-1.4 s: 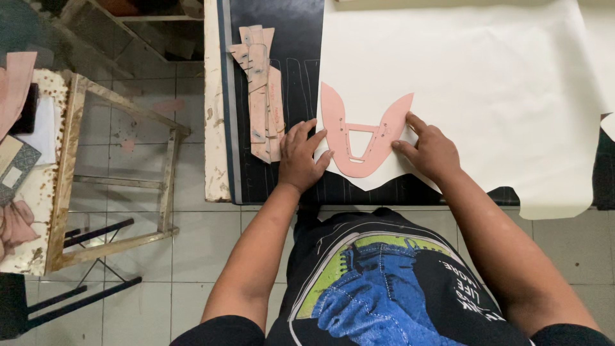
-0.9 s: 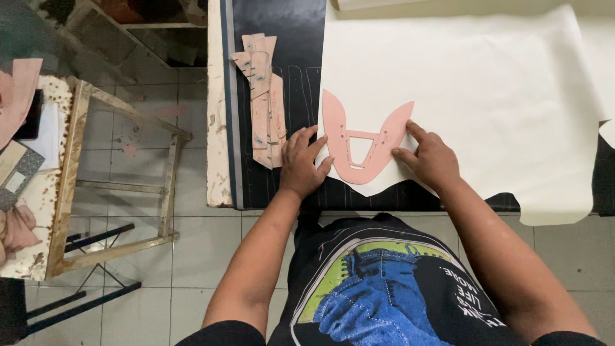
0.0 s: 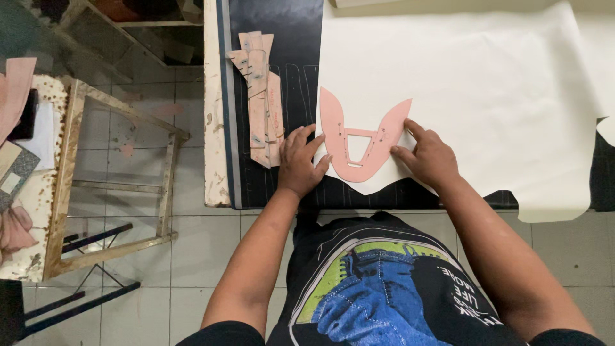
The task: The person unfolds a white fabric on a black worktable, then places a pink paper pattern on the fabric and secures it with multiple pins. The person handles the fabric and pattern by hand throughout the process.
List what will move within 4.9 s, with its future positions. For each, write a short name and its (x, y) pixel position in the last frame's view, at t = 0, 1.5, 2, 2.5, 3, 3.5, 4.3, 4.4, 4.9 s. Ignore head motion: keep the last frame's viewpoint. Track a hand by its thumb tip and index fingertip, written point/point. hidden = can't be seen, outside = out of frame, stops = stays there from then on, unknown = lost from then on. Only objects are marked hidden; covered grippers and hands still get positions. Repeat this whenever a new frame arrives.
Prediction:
thin marking pen: hidden hidden hidden hidden hidden hidden (392, 124) (375, 130) (349, 141)
left hand: (330, 157)/(323, 137) (332, 160)/(329, 138) (331, 164)/(328, 142) (333, 165)/(327, 140) (333, 165)/(327, 140) (334, 166)/(328, 141) (349, 172)/(341, 150) stops
right hand: (395, 150)/(410, 121) (396, 151)/(411, 122) (395, 155)/(411, 126) (395, 153)/(410, 124) (395, 153)/(410, 125) (396, 153)/(410, 125) (390, 131)/(394, 125) (376, 129)/(377, 127) (365, 149)/(362, 138)

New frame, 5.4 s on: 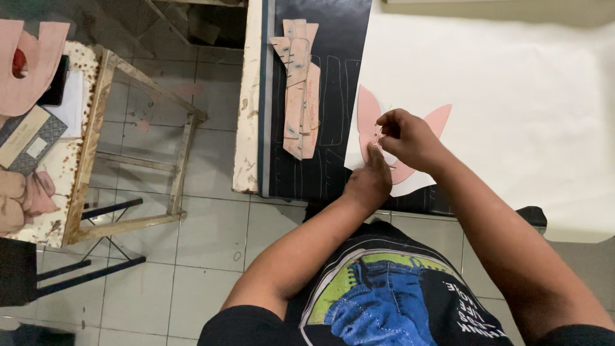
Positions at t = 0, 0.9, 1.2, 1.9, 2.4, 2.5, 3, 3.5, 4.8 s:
thin marking pen: (379, 140) (363, 131) (364, 129) (364, 103) (363, 86) (364, 86) (366, 84) (387, 126) (395, 130)
left hand: (380, 173)/(376, 153) (385, 171)/(373, 153) (383, 163)/(371, 147) (378, 163)/(378, 159) (373, 154)/(373, 122) (373, 151)/(374, 120) (372, 150)/(375, 116) (373, 156)/(374, 119) (374, 173)/(382, 127)
right hand: (382, 137)/(380, 126) (364, 133)/(364, 132) (366, 129)/(366, 129) (364, 103)/(365, 103) (367, 81)/(368, 80) (368, 80)/(369, 79) (371, 84)/(372, 82) (391, 126)/(393, 123) (402, 132)/(403, 128)

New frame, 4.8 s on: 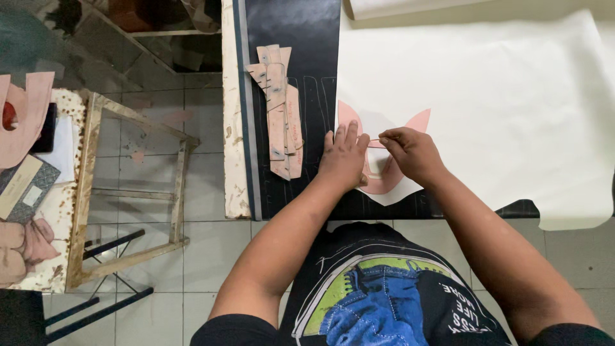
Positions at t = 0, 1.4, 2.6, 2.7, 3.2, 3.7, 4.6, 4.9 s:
thin marking pen: (378, 139) (415, 119) (435, 108) (434, 109) (434, 112) (426, 147) (391, 191) (393, 192)
left hand: (363, 183)/(365, 137) (369, 158)/(396, 143) (363, 169)/(399, 138) (363, 169)/(399, 137) (367, 171)/(399, 138) (368, 167)/(398, 137) (359, 180)/(365, 127) (361, 181)/(358, 136)
right hand: (384, 141)/(385, 136) (416, 119)/(417, 119) (441, 104)/(441, 105) (441, 105)/(440, 106) (439, 112)/(439, 112) (428, 146)/(429, 144) (396, 195)/(394, 189) (397, 198)/(395, 192)

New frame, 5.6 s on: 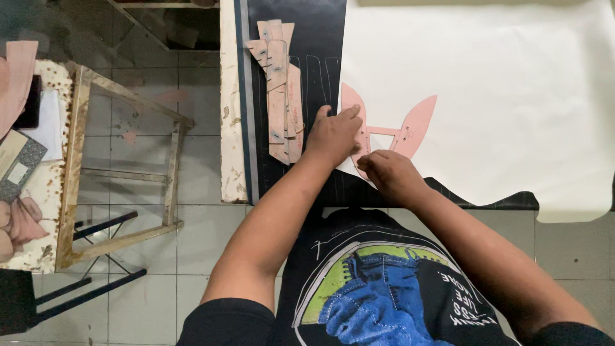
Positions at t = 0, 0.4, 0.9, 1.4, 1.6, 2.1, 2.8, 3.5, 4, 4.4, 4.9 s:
thin marking pen: (360, 166) (353, 143) (382, 138) (351, 144) (349, 123) (369, 109) (374, 131) (370, 131) (373, 149) (372, 159) (375, 160)
left hand: (356, 147)/(356, 124) (352, 130)/(353, 128) (353, 137)/(356, 131) (378, 146)/(373, 134) (378, 140)/(373, 127) (359, 142)/(361, 124) (360, 160)/(356, 129) (357, 149)/(357, 132) (362, 166)/(357, 132) stops
right hand: (365, 172)/(363, 167) (358, 152)/(355, 145) (384, 146)/(385, 142) (352, 138)/(353, 135) (351, 122)/(351, 122) (374, 103)/(377, 101) (378, 133)/(380, 130) (373, 136)/(374, 132) (377, 150)/(379, 147) (377, 162)/(375, 158) (381, 161)/(381, 157)

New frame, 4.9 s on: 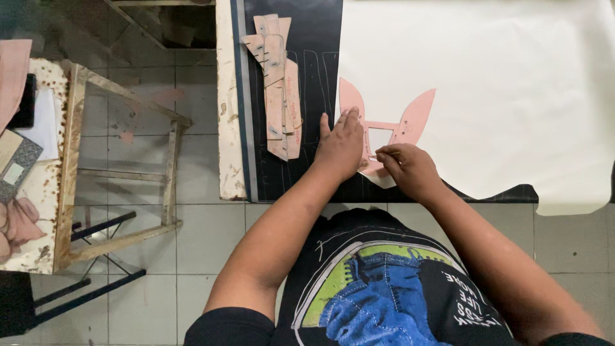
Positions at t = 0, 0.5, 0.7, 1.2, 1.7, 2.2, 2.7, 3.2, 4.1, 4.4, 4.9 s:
thin marking pen: (375, 156) (384, 159) (387, 158) (372, 157) (399, 147) (394, 149) (403, 136) (399, 136) (414, 122) (413, 119) (416, 129)
right hand: (380, 156)/(381, 153) (390, 162)/(390, 160) (393, 160)/(393, 158) (377, 160)/(376, 156) (405, 147)/(404, 144) (395, 153)/(398, 151) (409, 137)/(409, 133) (402, 141)/(403, 138) (416, 122)/(417, 119) (415, 119)/(416, 117) (417, 129)/(417, 127)

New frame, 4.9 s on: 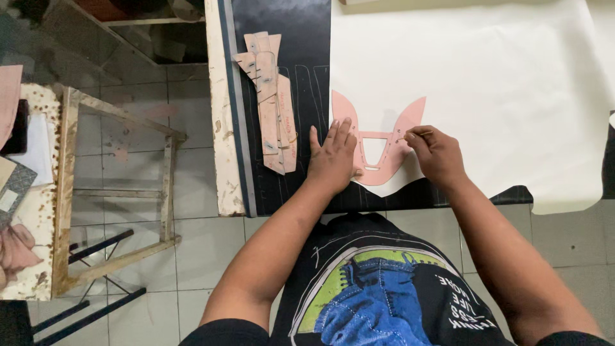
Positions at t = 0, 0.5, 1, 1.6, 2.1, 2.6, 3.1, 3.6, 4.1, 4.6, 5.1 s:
pink U-shaped paper pattern: (375, 136) (375, 136) (375, 136) (375, 136) (375, 136) (375, 136) (375, 136) (373, 122) (379, 69) (383, 74) (380, 75)
thin marking pen: (408, 136) (408, 140) (400, 140) (361, 126) (360, 126) (358, 138) (414, 120) (424, 104) (428, 69) stops
left hand: (359, 173)/(352, 140) (359, 174)/(352, 139) (359, 174)/(351, 138) (361, 172)/(351, 139) (362, 172)/(353, 133) (362, 173)/(352, 136) (362, 178)/(350, 138) (388, 185)/(364, 115) (354, 87)/(355, 74) (349, 95)/(339, 61) (346, 96)/(339, 62)
right hand: (410, 136)/(410, 134) (409, 139)/(410, 137) (402, 139)/(404, 136) (366, 122)/(364, 122) (362, 126)/(363, 122) (363, 140)/(363, 134) (408, 123)/(402, 123) (406, 112)/(400, 112) (416, 69)/(423, 67) (413, 77)/(428, 69) (409, 82)/(429, 62)

